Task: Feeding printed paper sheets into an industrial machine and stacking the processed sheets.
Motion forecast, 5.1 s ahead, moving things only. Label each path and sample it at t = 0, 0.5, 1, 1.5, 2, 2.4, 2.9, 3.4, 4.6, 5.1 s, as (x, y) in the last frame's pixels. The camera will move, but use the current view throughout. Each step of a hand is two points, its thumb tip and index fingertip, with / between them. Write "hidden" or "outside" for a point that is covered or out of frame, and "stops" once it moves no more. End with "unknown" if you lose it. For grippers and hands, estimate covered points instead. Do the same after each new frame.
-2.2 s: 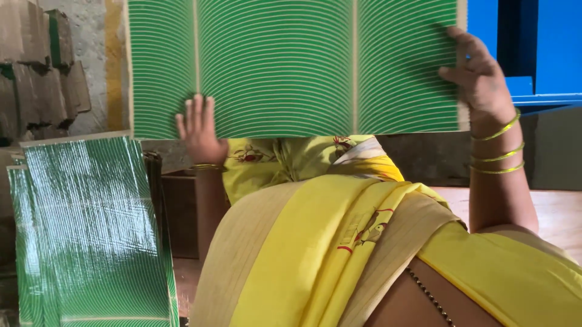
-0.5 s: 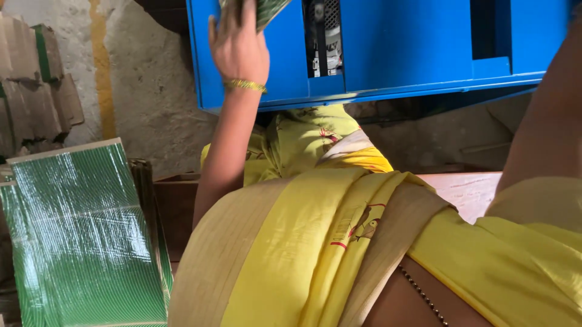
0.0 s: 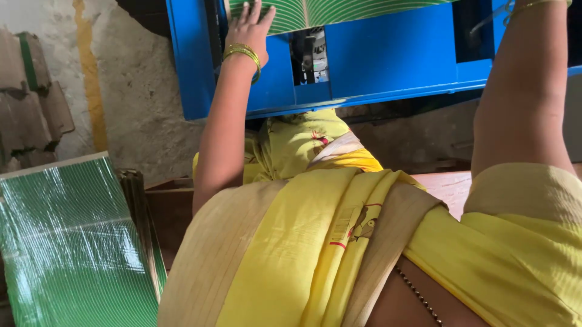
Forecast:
green leaf-print paper sheet: (350, 7) (371, 9) (389, 5) outside hidden hidden hidden hidden hidden hidden
green leaf-print paper sheet: (77, 254) (77, 254) (77, 254) (65, 241) (181, 73) (213, 59) (231, 57) (230, 42) (236, 36) (236, 34)
left hand: (256, 42)/(273, 3) (258, 72)/(268, 42) (141, 182)/(97, 187) (111, 187)/(95, 184) (255, 111)/(253, 99) (258, 130)/(254, 104) (195, 137)/(180, 115) (206, 129)/(195, 111) (218, 125)/(204, 104) (215, 123)/(201, 104)

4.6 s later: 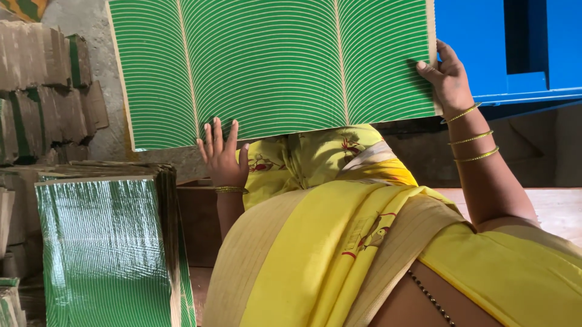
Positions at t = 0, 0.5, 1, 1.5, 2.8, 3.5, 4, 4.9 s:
green leaf-print paper sheet: (271, 59) (272, 57) (332, 58) (328, 64) (332, 65) (333, 65) (333, 65) (355, 58)
left hand: (247, 142)/(235, 121) (245, 140)/(232, 121) (228, 141)/(228, 107) (231, 148)/(231, 115) (225, 147)/(216, 126) (225, 146)/(216, 126) (225, 147)/(216, 125) (214, 139)/(210, 106)
right hand: (418, 63)/(423, 37) (425, 67)/(436, 35) (516, 53)/(522, 30) (494, 58)/(492, 40) (494, 59)/(492, 37) (495, 59)/(493, 39) (492, 59)/(491, 38) (533, 43)/(535, 23)

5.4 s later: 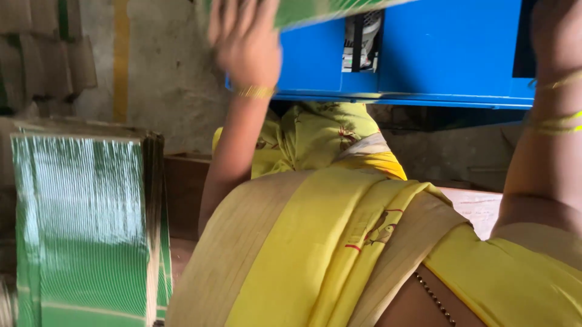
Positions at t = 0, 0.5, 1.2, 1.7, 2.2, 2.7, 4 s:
green leaf-print paper sheet: (323, 7) outside outside (398, 5) (398, 5) hidden hidden
green leaf-print paper sheet: (82, 245) (82, 245) (82, 245) (64, 207) (287, 34) (299, 63) (319, 60)
right hand: (562, 11)/(561, 13) outside (417, 29)/(411, 7) (356, 57)/(344, 38) (335, 88)/(320, 63) (369, 122)/(355, 106) (407, 85)/(392, 77)

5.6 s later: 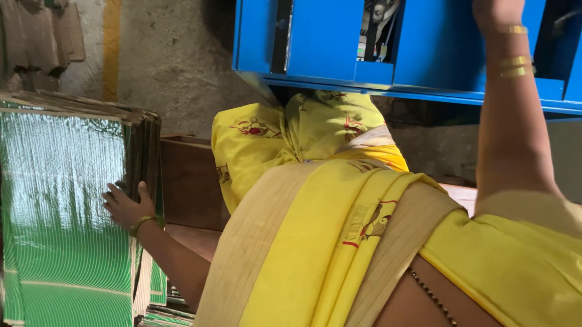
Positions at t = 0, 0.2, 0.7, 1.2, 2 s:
green leaf-print paper sheet: hidden (449, 5) (448, 7) (492, 11) hidden
green leaf-print paper sheet: (65, 223) (65, 223) (74, 215) (213, 56) (350, 38)
left hand: (144, 182)/(109, 185) (143, 173)/(107, 175) (129, 179)/(124, 175) (261, 91)/(263, 71) (230, 114)/(231, 86)

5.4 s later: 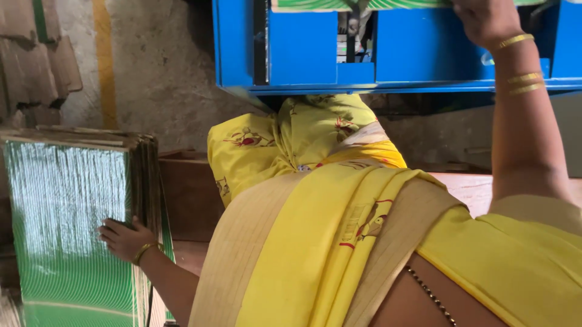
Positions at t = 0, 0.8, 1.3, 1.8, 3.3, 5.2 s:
green leaf-print paper sheet: (71, 241) (162, 111) (288, 61) (305, 56) (362, 23) hidden
left hand: (133, 217)/(101, 221) (245, 121)/(239, 102) (193, 136)/(183, 104) (222, 136)/(211, 106) (152, 200)/(104, 211) (158, 200)/(110, 209)

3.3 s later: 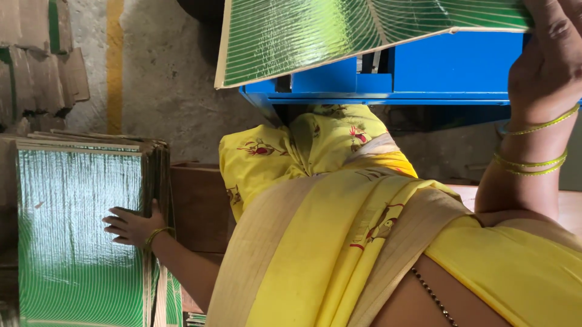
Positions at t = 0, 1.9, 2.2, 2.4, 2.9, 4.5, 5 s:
green leaf-print paper sheet: (368, 23) hidden (416, 10) (428, 21) (417, 27) hidden hidden
left hand: (155, 200)/(108, 209) (162, 201)/(114, 208) (155, 201)/(113, 207) (147, 202)/(115, 205) (141, 203)/(112, 208) (134, 130)/(111, 120) unknown

